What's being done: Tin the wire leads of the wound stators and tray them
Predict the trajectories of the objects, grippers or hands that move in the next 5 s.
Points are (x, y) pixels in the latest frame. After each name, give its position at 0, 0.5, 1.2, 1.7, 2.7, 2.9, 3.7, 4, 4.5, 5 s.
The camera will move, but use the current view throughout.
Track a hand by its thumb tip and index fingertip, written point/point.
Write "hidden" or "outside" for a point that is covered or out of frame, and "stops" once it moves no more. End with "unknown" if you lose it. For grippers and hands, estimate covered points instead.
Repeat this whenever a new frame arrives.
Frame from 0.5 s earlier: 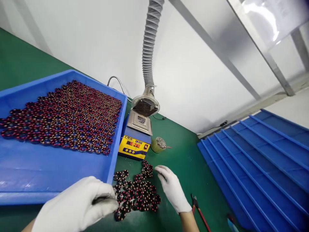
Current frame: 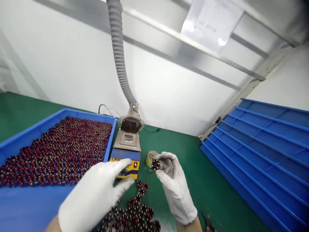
wound stator with red and copper coils: (155, 165) (129, 160) (129, 160) (128, 162) (128, 160) (127, 161) (131, 159) (131, 161) (129, 161) (126, 163)
left hand: (127, 183)/(127, 167) (128, 162)/(130, 151) (125, 159)/(133, 155) (117, 153)/(121, 156) (116, 155)/(119, 149) (122, 160)/(128, 160) (124, 157)/(126, 143) (116, 146)/(119, 145) (121, 155)/(119, 144) (119, 148)/(116, 140)
right hand: (156, 171)/(160, 161) (140, 160)/(136, 150) (133, 162)/(134, 151) (132, 164)/(132, 155) (133, 160)/(130, 153) (132, 162)/(130, 154) (126, 164)/(133, 166) (125, 165)/(129, 168) (126, 165)/(132, 170) (126, 166)/(127, 170)

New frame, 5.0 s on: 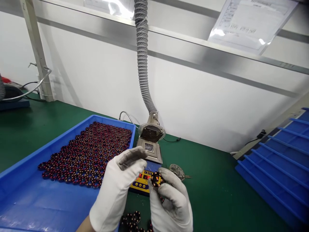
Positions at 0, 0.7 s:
left hand: (150, 162)/(146, 153) (155, 168)/(153, 160)

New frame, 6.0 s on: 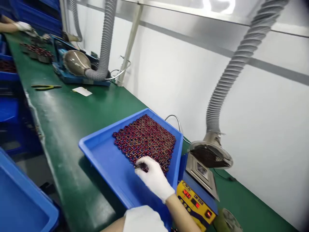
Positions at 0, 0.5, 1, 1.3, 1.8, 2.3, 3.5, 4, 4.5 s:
wound stator with red and copper coils: (143, 168) (114, 136) (113, 139) stops
right hand: (138, 169)/(138, 166) (111, 143)/(113, 142) (179, 183)/(175, 177) outside outside/(253, 231) outside outside outside outside

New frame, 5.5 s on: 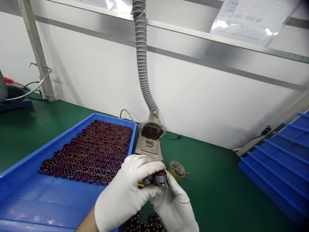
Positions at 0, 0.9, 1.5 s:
left hand: (153, 184)/(165, 166) (140, 167)/(141, 161) (157, 172)/(157, 160)
right hand: (168, 174)/(163, 166) (163, 179)/(157, 168) (154, 182)/(160, 181)

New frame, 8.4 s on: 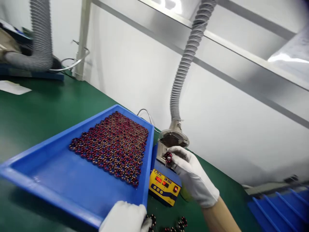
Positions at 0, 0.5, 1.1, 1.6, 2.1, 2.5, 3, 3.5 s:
wound stator with red and copper coils: (168, 157) (63, 169) (66, 148) stops
wound stator with red and copper coils: hidden hidden hidden (185, 225) (249, 220) (244, 227) (228, 213) (221, 207)
right hand: (169, 157)/(168, 154) (63, 170)/(62, 172) (134, 157)/(127, 153) outside/(181, 230) (255, 228)/(247, 211) outside/(247, 224) (245, 216)/(224, 198) (228, 210)/(211, 191)

